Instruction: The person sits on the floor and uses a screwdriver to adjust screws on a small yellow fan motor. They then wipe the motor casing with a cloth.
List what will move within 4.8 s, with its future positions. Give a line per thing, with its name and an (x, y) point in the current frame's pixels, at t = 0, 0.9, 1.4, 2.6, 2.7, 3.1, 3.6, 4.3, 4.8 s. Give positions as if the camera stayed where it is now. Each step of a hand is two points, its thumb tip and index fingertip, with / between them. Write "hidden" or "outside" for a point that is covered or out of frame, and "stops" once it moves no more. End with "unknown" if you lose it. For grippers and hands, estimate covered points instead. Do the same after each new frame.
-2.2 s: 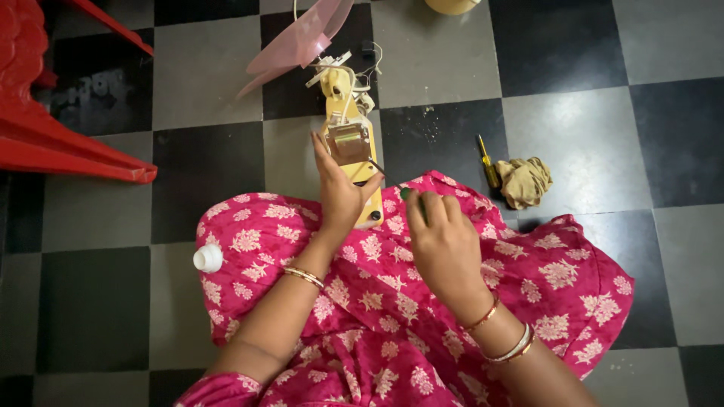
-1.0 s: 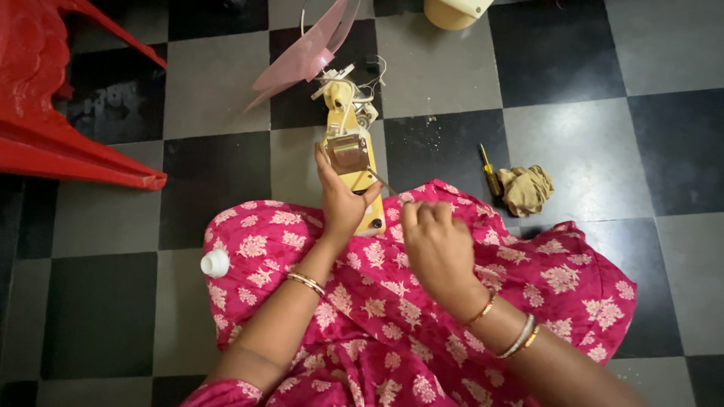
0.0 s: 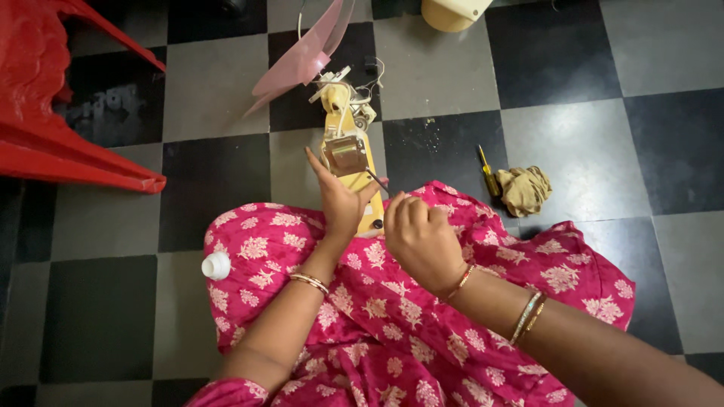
yellow fan with pink blades and exposed motor: (346, 151) (345, 150) (347, 154) (355, 155) (354, 155) (350, 155) (353, 152) (354, 157) (362, 156)
green-handled screwdriver: (395, 199) (396, 197) (403, 201) (419, 191) (418, 193) (409, 194) (412, 193) (408, 198) (420, 188)
left hand: (385, 178)/(305, 149) (361, 175)/(325, 143) (364, 183)/(359, 161) (375, 187)/(365, 160) (369, 185)/(361, 162) (364, 183)/(365, 166) (370, 184)/(367, 164) (371, 186)/(369, 169) (381, 189)/(372, 162)
right hand: (408, 218)/(408, 196) (411, 219)/(407, 202) (411, 213)/(422, 202) (415, 194)/(429, 189) (424, 196)/(430, 180) (423, 205)/(420, 189) (401, 198)/(415, 205) (414, 216)/(421, 214) (413, 188)/(429, 186)

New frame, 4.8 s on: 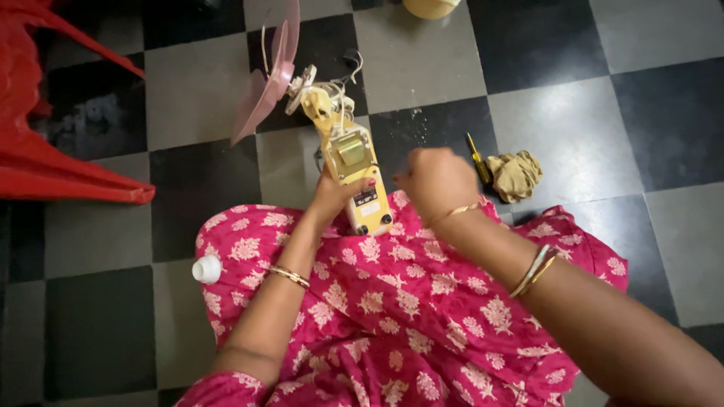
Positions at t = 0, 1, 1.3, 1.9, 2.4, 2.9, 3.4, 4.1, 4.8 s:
yellow fan with pink blades and exposed motor: (350, 150) (323, 145) (326, 145) stops
green-handled screwdriver: (407, 179) (359, 148) (353, 146) (358, 149) (382, 131) (396, 143) (390, 176) (373, 170) (373, 168)
left hand: (370, 183)/(359, 156) (343, 161)/(292, 130) (345, 162)/(299, 130) (342, 154)/(321, 124) (345, 146)/(347, 135) (342, 142)/(342, 131) (341, 142)/(341, 131) (342, 145)/(339, 131) (344, 146)/(332, 134)
right hand: (401, 179)/(416, 176) (354, 149)/(358, 140) (341, 142)/(345, 133) (357, 147)/(348, 126) (355, 142)/(361, 128) (391, 158)/(402, 130) (393, 191)/(395, 178) (383, 190)/(380, 169) (365, 175)/(389, 164)

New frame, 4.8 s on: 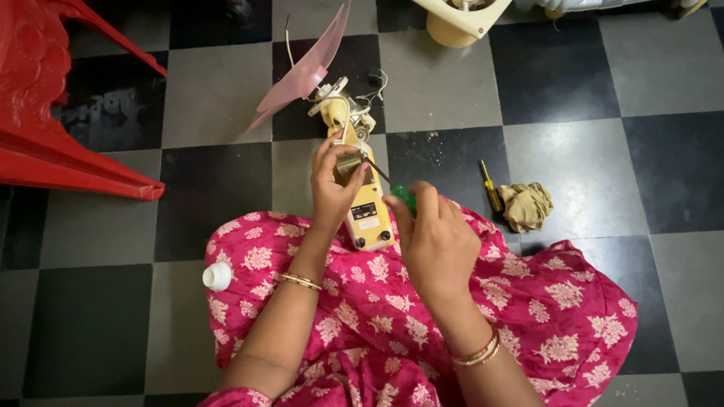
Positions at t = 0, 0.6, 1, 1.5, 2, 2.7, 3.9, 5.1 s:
green-handled screwdriver: (398, 191) (388, 189) (393, 189) (393, 187) (392, 188) (390, 184) (393, 182) (393, 175)
left hand: (365, 164)/(355, 152) (365, 165)/(350, 149) (365, 164)/(339, 131) stops
right hand: (390, 198)/(415, 188) (390, 210)/(402, 191) (383, 200)/(415, 182) (387, 199)/(413, 188) (384, 197)/(410, 183) (383, 200)/(404, 187) (395, 198)/(410, 198) (411, 206)/(418, 185)

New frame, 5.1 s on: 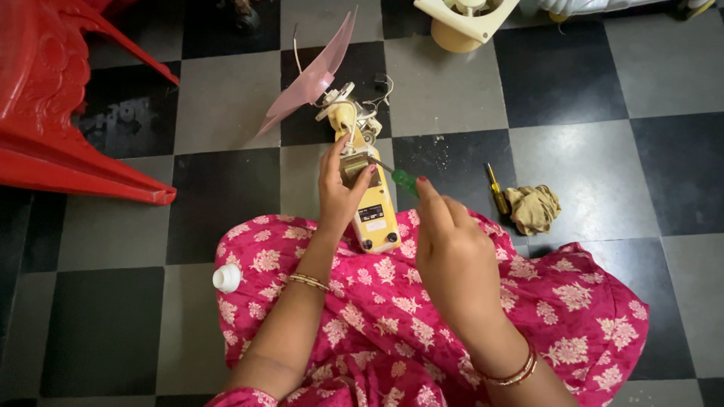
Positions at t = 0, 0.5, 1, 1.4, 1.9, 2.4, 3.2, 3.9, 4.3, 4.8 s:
green-handled screwdriver: (399, 176) (397, 180) (403, 183) (398, 181) (405, 178) (389, 187) (380, 187) (395, 181) (404, 182) (388, 178)
right hand: (418, 207)/(424, 186) (406, 200)/(410, 185) (416, 206)/(423, 190) (433, 222)/(417, 193) (426, 205)/(422, 188) (405, 216)/(413, 210) (397, 217)/(398, 209) (419, 207)/(423, 197) (405, 197)/(418, 196) (396, 198)/(395, 188)

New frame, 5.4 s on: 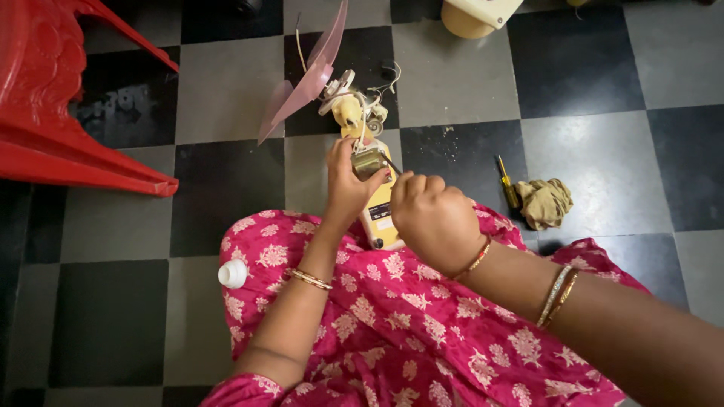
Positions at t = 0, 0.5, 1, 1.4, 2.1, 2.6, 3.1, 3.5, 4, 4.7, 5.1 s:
yellow fan with pink blades and exposed motor: (368, 158) (365, 158) (367, 157) (362, 150) (368, 152) (350, 155) (370, 149) (371, 150) (372, 149) (374, 151) (374, 155)
green-handled screwdriver: (403, 177) (430, 176) (451, 187) (448, 203) (448, 202) (432, 210) (428, 214) (431, 216) (410, 216) (405, 217) (390, 216)
left hand: (387, 171)/(362, 140) (380, 170)/(355, 139) (353, 156)/(347, 139) (357, 158)/(333, 134) (371, 165)/(362, 145) (333, 168)/(336, 160) (353, 165)/(353, 161) (346, 155)/(352, 162) (350, 152)/(351, 167) (352, 152)/(354, 166) (353, 158)/(355, 171)
right hand: (417, 198)/(419, 187) (422, 175)/(436, 189) (456, 193)/(445, 197) (435, 210)/(441, 203) (437, 210)/(435, 201) (426, 214)/(433, 198) (428, 222)/(432, 210) (431, 222)/(434, 210) (411, 229)/(410, 215) (407, 229)/(406, 215) (403, 227)/(396, 207)

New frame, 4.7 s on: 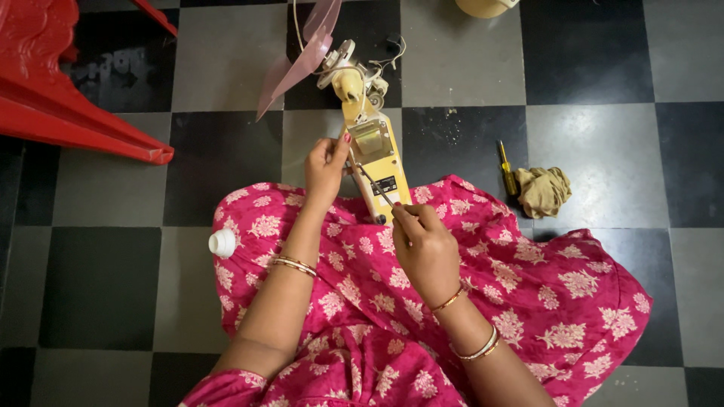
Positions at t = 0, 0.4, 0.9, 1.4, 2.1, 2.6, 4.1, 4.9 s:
green-handled screwdriver: (395, 208) (379, 206) (388, 212) (404, 209) (434, 195) (428, 195) (414, 191) (427, 173)
left hand: (345, 137)/(347, 151) (346, 143)/(348, 157) (351, 144)/(346, 157) (360, 151)/(353, 152) (376, 154)/(367, 136) (376, 154)/(365, 136) (379, 155)/(371, 138) (381, 158)/(375, 143)
right hand: (396, 221)/(395, 206) (393, 218)/(387, 197) (384, 220)/(397, 223) (399, 214)/(405, 205) (436, 206)/(437, 187) (430, 208)/(429, 190) (423, 208)/(420, 189) (425, 176)/(438, 170)

